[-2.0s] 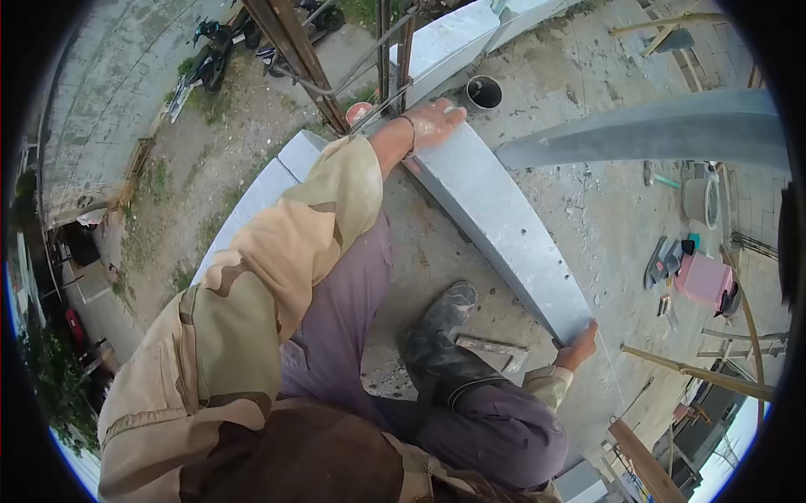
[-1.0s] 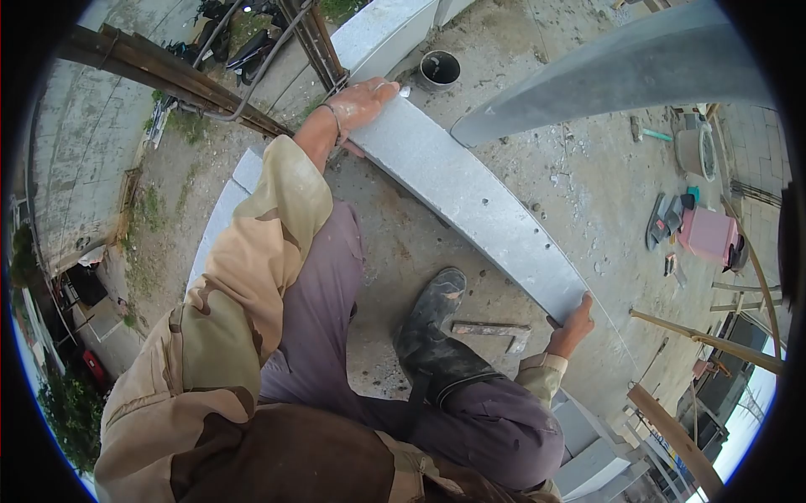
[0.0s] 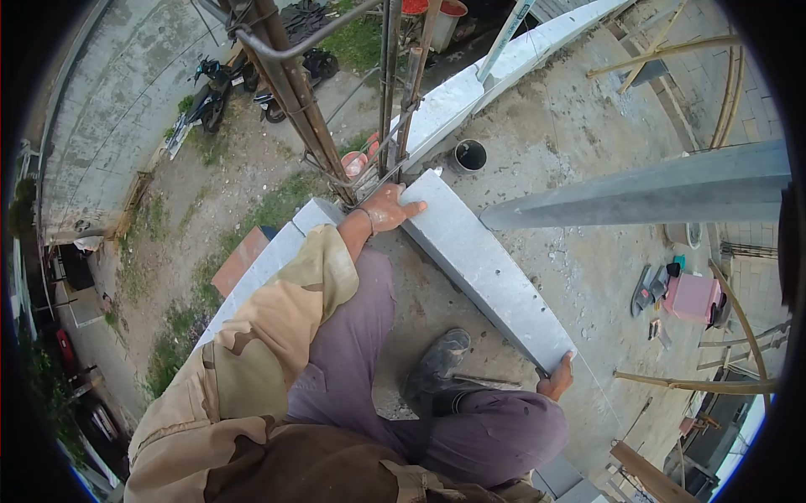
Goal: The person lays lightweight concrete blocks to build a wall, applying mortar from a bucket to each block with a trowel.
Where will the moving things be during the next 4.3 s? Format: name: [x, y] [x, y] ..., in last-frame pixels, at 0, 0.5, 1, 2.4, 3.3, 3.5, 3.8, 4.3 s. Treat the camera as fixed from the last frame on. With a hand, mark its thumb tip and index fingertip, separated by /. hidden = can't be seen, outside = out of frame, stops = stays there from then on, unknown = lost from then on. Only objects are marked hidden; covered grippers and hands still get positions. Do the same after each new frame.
light gray concrete block: [491, 268] [486, 267] [490, 266] [479, 273] [499, 291] [500, 296] [520, 310] [519, 309]
metal hatchet: [489, 381] [489, 381] [489, 381] [489, 381] [489, 381] [489, 381] [489, 384] [548, 400]
left hand: [423, 207]/[407, 197] [417, 205]/[401, 198] [451, 226]/[396, 216] [441, 217]/[419, 220] [467, 201]/[461, 192] [461, 203]/[459, 194] [478, 254]/[490, 234] [545, 316]/[545, 295]
right hand: [572, 352]/[564, 352] [572, 352]/[564, 351] [571, 349]/[562, 350] [572, 349]/[561, 358] [560, 367]/[553, 362] [529, 385]/[520, 388] [487, 380]/[483, 392] [534, 413]/[535, 413]

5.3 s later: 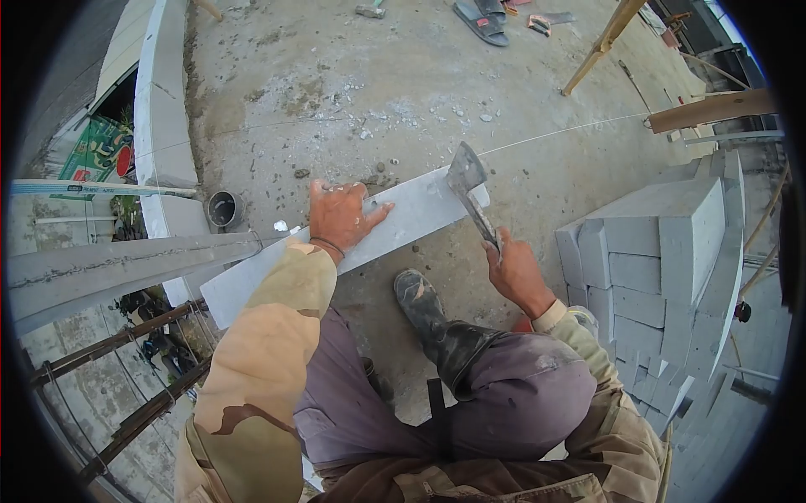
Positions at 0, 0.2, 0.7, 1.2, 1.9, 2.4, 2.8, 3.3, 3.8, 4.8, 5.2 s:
light gray concrete block: [353, 238] [354, 235] [358, 234] [357, 235] [354, 237] [354, 239] [339, 241] [323, 252] [329, 248] [340, 242] [351, 236]
metal hatchet: [472, 195] [543, 184] [488, 220] [461, 227] [456, 204] [511, 179] [459, 194] [310, 267] [272, 290] [361, 250] [466, 205]
left hand: [388, 208]/[360, 202] [387, 206]/[360, 200] [387, 208]/[360, 199] [386, 209]/[361, 198] [388, 205]/[361, 196] [387, 205]/[360, 195] [386, 205]/[360, 194] [278, 304]/[222, 277] unknown
right hand: [488, 249]/[499, 239] [512, 237]/[522, 227] [479, 256]/[490, 246] [463, 267]/[474, 250] [482, 256]/[492, 242] [500, 235]/[511, 225] [491, 237]/[500, 233] [410, 270]/[413, 254] [387, 279]/[386, 260] [422, 274]/[428, 260] [472, 248]/[484, 235]

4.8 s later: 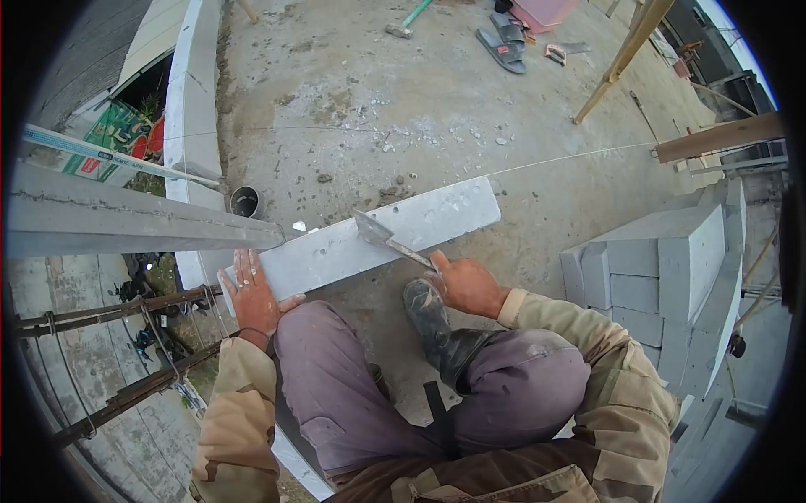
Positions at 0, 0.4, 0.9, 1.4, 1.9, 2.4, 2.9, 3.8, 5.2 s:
light gray concrete block: [359, 244] [370, 240] [372, 239] [384, 231] [384, 243] [388, 232] [386, 238] [386, 242] [380, 244]
metal hatchet: [390, 240] [475, 214] [492, 234] [509, 275] [525, 110] [458, 166] [456, 171] [449, 152] [450, 158]
left hand: [303, 299]/[250, 252] [306, 297]/[251, 252] [302, 297]/[248, 252] [293, 286]/[270, 260] [262, 278]/[238, 265] [265, 269]/[243, 250] [264, 273]/[241, 251] [261, 281]/[240, 259] [267, 273]/[251, 262]
right hand: [436, 279]/[442, 266] [483, 259]/[494, 248] [489, 276]/[502, 267] [500, 277]/[493, 287] [544, 154]/[547, 145] [495, 149]/[493, 143] [492, 157]/[495, 149] [487, 149]/[491, 138] [488, 146]/[494, 136]

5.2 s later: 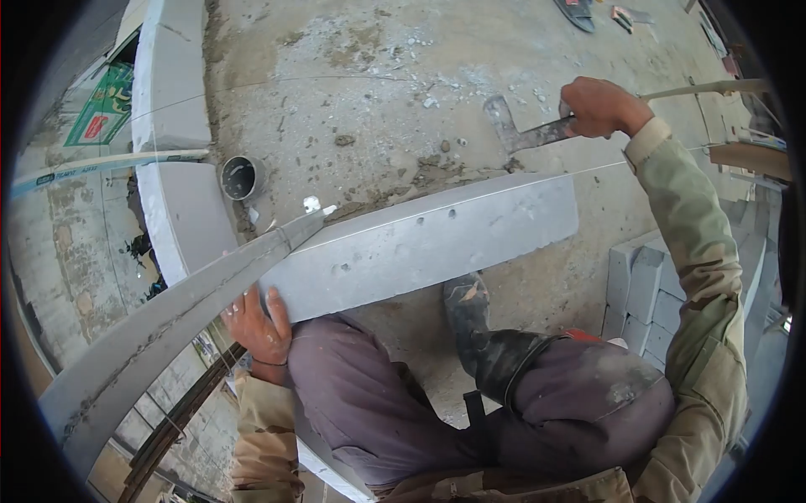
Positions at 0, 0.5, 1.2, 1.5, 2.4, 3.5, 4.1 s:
metal hatchet: [523, 135] [533, 153] [520, 137] [519, 153] [509, 135] [420, 181] [405, 184]
right hand: [576, 129]/[585, 117] [582, 146]/[596, 143] [572, 129]/[584, 124] [573, 144]/[586, 139] [563, 130]/[578, 127] [483, 171]/[488, 144] [474, 173]/[476, 142]

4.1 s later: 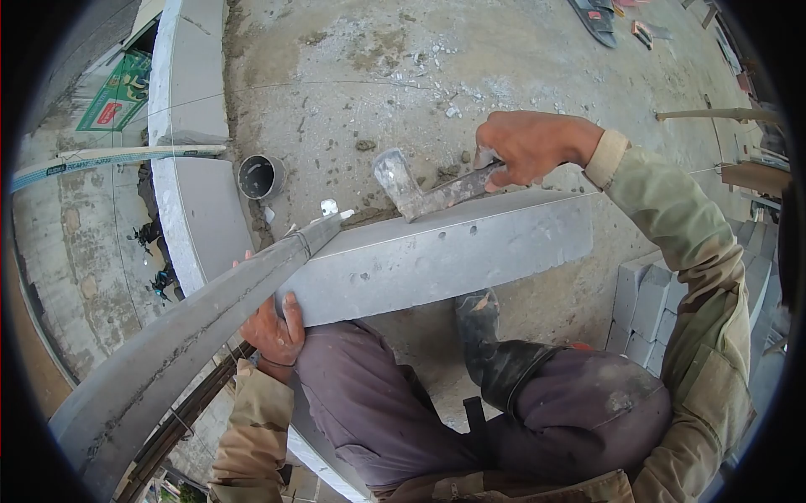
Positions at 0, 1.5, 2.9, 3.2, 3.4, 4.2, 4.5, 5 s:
light gray concrete block: [435, 260] [429, 259] [444, 251] [442, 249] [443, 250] [480, 237] stops
metal hatchet: [428, 196] [414, 191] [575, 261] [572, 256] [567, 261] [581, 303] [590, 303] [590, 303]
left hand: [285, 298]/[267, 265] [286, 298]/[264, 264] [285, 296]/[261, 271] [285, 295]/[262, 270] [286, 295]/[262, 270] [295, 302]/[270, 268] [299, 305]/[264, 267] [522, 284]/[563, 251]
right hand: [498, 190]/[500, 159] [479, 182]/[473, 158] [576, 304]/[588, 301] [575, 304]/[587, 302] [574, 307]/[585, 306] [566, 323]/[579, 326] [572, 281]/[579, 274] [580, 272]/[578, 271]

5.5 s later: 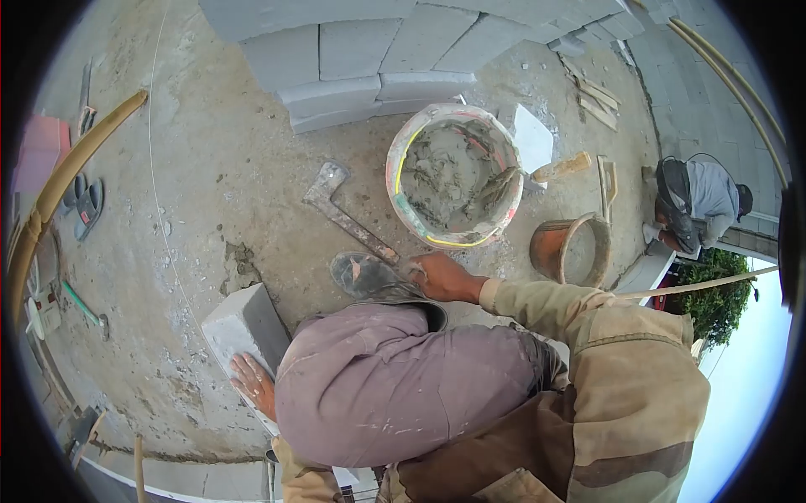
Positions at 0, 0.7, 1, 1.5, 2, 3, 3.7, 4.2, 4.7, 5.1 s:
wooden-handled trowel: [523, 182] [519, 194] [521, 125] [241, 233] [250, 233] [257, 258] [277, 224] [253, 198] [193, 190] [193, 162]
right hand: [416, 278]/[409, 269] [565, 203]/[569, 186] [607, 173]/[612, 140] [271, 246]/[270, 232] [259, 245]/[267, 230] [273, 256]/[285, 243] [295, 210]/[288, 198] [266, 200]/[274, 185] [209, 209]/[221, 203] [221, 202]/[220, 187]

